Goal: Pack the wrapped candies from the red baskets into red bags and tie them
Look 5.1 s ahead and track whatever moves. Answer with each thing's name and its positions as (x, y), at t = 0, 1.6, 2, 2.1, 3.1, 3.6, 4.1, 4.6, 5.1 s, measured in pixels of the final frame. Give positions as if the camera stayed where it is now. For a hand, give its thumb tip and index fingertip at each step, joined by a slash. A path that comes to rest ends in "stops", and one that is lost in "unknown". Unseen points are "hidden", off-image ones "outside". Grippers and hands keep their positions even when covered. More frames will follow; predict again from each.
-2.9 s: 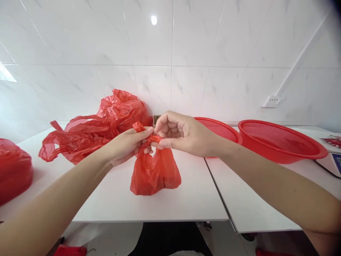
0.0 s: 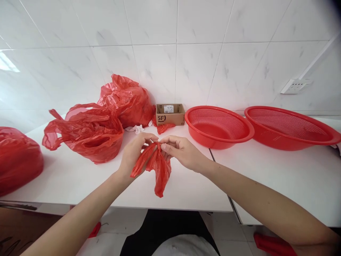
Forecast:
small red plastic bag: hidden hidden hidden hidden (159, 118) (190, 148) (184, 155) (183, 155) (179, 153)
bunch of empty red plastic bags: (84, 127) (84, 127) (84, 127) (84, 127) (128, 111) (147, 139) (98, 111) (103, 126) (101, 127)
right hand: (161, 146)/(159, 147) (186, 162)/(188, 167) (185, 162)/(184, 166) (185, 161)/(183, 165) (182, 159)/(180, 153) (196, 142)/(194, 137) (191, 146)/(187, 141) (191, 146)/(186, 143) (186, 154)/(184, 151)

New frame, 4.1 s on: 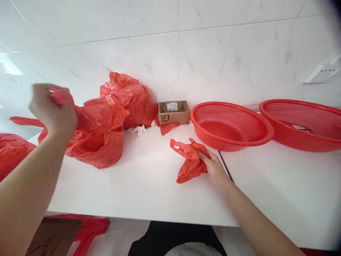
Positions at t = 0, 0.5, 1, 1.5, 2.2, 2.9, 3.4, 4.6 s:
small red plastic bag: (191, 161) (189, 160) (185, 159) (171, 171) (180, 183) (167, 178) (169, 171) (183, 180)
bunch of empty red plastic bags: (93, 115) (101, 130) (98, 131) stops
left hand: (72, 94)/(60, 89) (104, 125)/(96, 112) (181, 163)/(181, 162) (130, 182)/(131, 180) (164, 182)/(164, 176) (143, 174)/(147, 174) (142, 178)/(121, 167) (167, 188)/(166, 180)
right hand: (198, 151)/(193, 144) (198, 151)/(192, 146) (193, 161)/(190, 157) (209, 149)/(209, 149) (208, 150)/(203, 155) (171, 185)/(173, 190) (193, 180)/(191, 159) (178, 189)/(171, 177)

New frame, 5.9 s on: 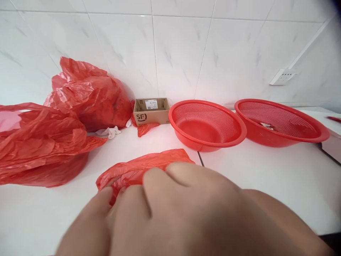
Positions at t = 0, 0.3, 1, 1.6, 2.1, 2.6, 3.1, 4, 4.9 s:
small red plastic bag: hidden (148, 181) (180, 163) (215, 207) (141, 193) (152, 201) (167, 212) (159, 209) (159, 201)
red plastic basket: (207, 126) (207, 126) (206, 125) (269, 126) stops
red plastic basket: (279, 123) (279, 123) (320, 86) (193, 124) (197, 131) stops
red and white candy packet: hidden hidden hidden hidden hidden hidden hidden (154, 195) (168, 181)

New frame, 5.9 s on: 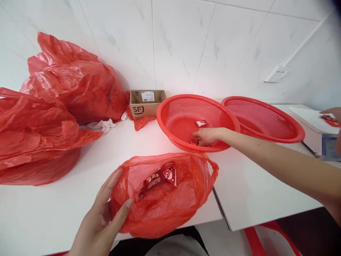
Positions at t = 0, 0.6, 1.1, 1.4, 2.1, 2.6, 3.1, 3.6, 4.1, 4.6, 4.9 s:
small red plastic bag: (163, 194) (164, 197) (166, 196) (164, 197) (165, 197) (167, 199) (167, 197) (165, 201) (166, 201) (161, 204) (163, 205)
handful of dark red and orange wrapped candies: hidden (199, 145) (187, 145) (191, 144) (188, 145) (191, 131) (162, 195) stops
handful of red and white wrapped candies: hidden hidden hidden hidden hidden (201, 151) (201, 151) (194, 155) (197, 139) (176, 213) (176, 213)
left hand: (131, 193)/(123, 169) (132, 192)/(125, 170) (135, 191)/(125, 169) (133, 199)/(122, 171) (134, 199)/(121, 171) (135, 194)/(123, 169) (137, 193)/(123, 167) (132, 197)/(119, 169) (134, 195)/(121, 170) (125, 204)/(109, 172) (121, 220)/(121, 217)
right hand: (200, 148)/(198, 142) (204, 157)/(202, 147) (192, 152)/(185, 147) (195, 151)/(186, 144) (194, 151)/(184, 150) (188, 141)/(185, 135) (182, 130)/(178, 120) (196, 158)/(191, 146) (196, 143)/(192, 138) (177, 184)/(171, 171) (214, 199)/(220, 202)

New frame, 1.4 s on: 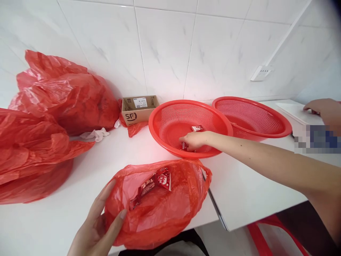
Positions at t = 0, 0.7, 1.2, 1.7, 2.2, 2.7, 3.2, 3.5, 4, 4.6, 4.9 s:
small red plastic bag: (158, 203) (158, 203) (159, 205) (159, 203) (158, 207) (159, 207) (152, 210) (156, 211) (138, 255) (101, 237) outside
handful of dark red and orange wrapped candies: (186, 146) (183, 148) (183, 134) (158, 201) (158, 201) (158, 201) (158, 201) (158, 201) hidden hidden hidden
handful of red and white wrapped candies: hidden hidden (192, 153) (192, 153) (187, 158) (189, 142) (170, 219) (170, 219) hidden hidden hidden
left hand: (125, 207)/(114, 180) (126, 208)/(114, 180) (125, 203)/(115, 178) (128, 201)/(115, 175) (124, 206)/(112, 178) (125, 204)/(113, 178) (115, 213)/(100, 182) (112, 230)/(113, 227) unknown
right hand: (189, 153)/(181, 147) (187, 154)/(178, 153) (176, 145)/(174, 139) (173, 134)/(169, 124) (189, 160)/(185, 149) (187, 146)/(183, 141) (165, 189)/(159, 176) (206, 201)/(213, 203) (219, 66)/(233, 97) (129, 140)/(155, 140) (125, 136)/(143, 137)

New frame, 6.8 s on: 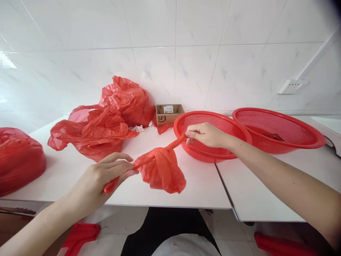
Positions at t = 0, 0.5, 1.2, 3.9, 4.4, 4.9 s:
small red plastic bag: (163, 169) (167, 195) (163, 168) hidden hidden hidden
left hand: (129, 176)/(138, 175) (173, 158)/(175, 169) (161, 160)/(160, 160) unknown
right hand: (185, 133)/(188, 141) (156, 141)/(164, 153) (167, 163)/(164, 157) (181, 172)/(184, 180) (197, 166)/(194, 169) (274, 149)/(280, 141)

